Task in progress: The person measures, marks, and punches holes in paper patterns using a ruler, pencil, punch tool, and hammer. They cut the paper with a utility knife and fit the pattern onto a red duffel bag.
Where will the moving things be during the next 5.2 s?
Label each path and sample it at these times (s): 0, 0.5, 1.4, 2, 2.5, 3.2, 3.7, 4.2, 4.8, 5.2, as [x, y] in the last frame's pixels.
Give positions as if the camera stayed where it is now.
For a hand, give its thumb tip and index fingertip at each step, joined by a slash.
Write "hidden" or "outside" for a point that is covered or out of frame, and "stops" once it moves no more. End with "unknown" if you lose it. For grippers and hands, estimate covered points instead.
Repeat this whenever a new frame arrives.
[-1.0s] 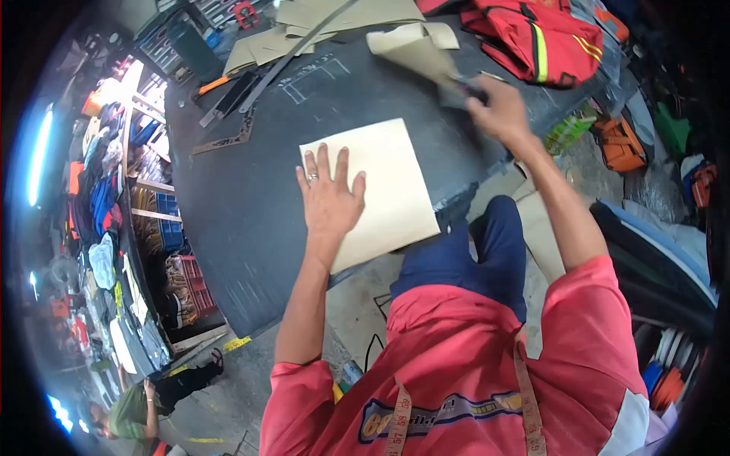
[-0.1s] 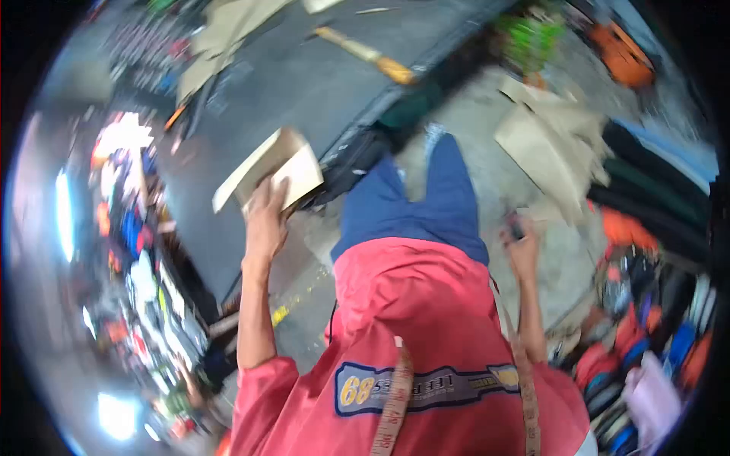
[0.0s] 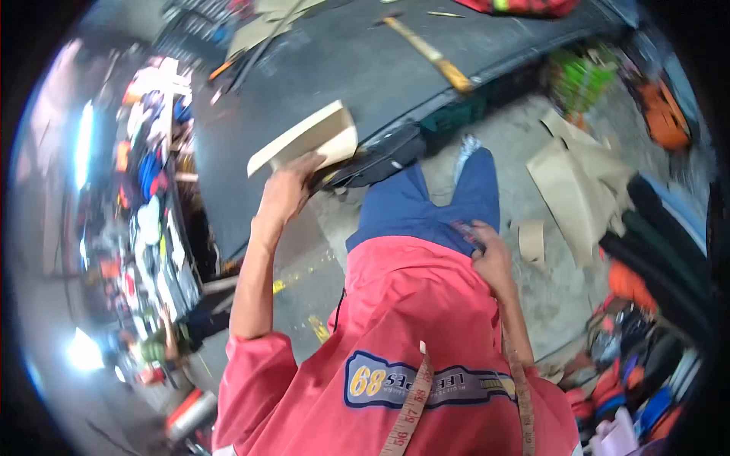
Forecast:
square tan paper sheet: [308, 139] [312, 108] stops
utility knife: [468, 235] [453, 234] [327, 107] stops
short pencil: [445, 15] [445, 15] [445, 15] [441, 14] [442, 9] outside outside [417, 21] [464, 12] [406, 26]
left hand: [307, 177]/[317, 157] [258, 109]/[261, 107] [386, 229]/[388, 220] [412, 216]/[415, 213] [389, 198]/[389, 195] [157, 217]/[151, 186] [73, 180]/[97, 159] [64, 194]/[95, 158] [275, 105]/[266, 90] [132, 194]/[145, 166]
right hand: [484, 251]/[481, 228] [459, 247]/[458, 239] [392, 31]/[386, 21] [445, 13]/[447, 7] [449, 11]/[449, 8] [451, 14]/outside [438, 7]/outside [409, 36]/[417, 29] [456, 31]/[460, 19] [402, 41]/[398, 24]

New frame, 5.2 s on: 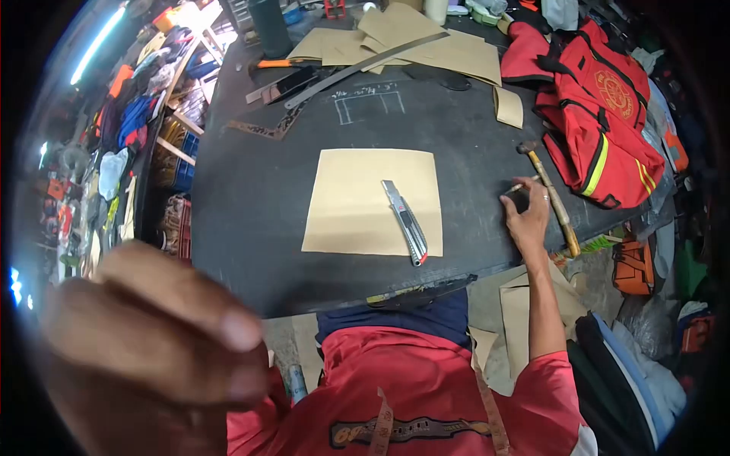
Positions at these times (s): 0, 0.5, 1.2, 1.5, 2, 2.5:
utility knife: [405, 222] [405, 222] [405, 222] [405, 222] [425, 196] [497, 167]
short pencil: [522, 185] [508, 174] [499, 165] [467, 136] [442, 175] [426, 165]
left hand: [240, 452]/[235, 372] outside [202, 409]/[146, 350] [259, 313]/[218, 238] [384, 213]/[384, 189] [389, 204]/[390, 179]
right hand: [511, 198]/[521, 181] [499, 185]/[502, 175] [485, 176]/[488, 163] [452, 154]/[455, 142] [428, 207]/[432, 187] [416, 198]/[416, 173]

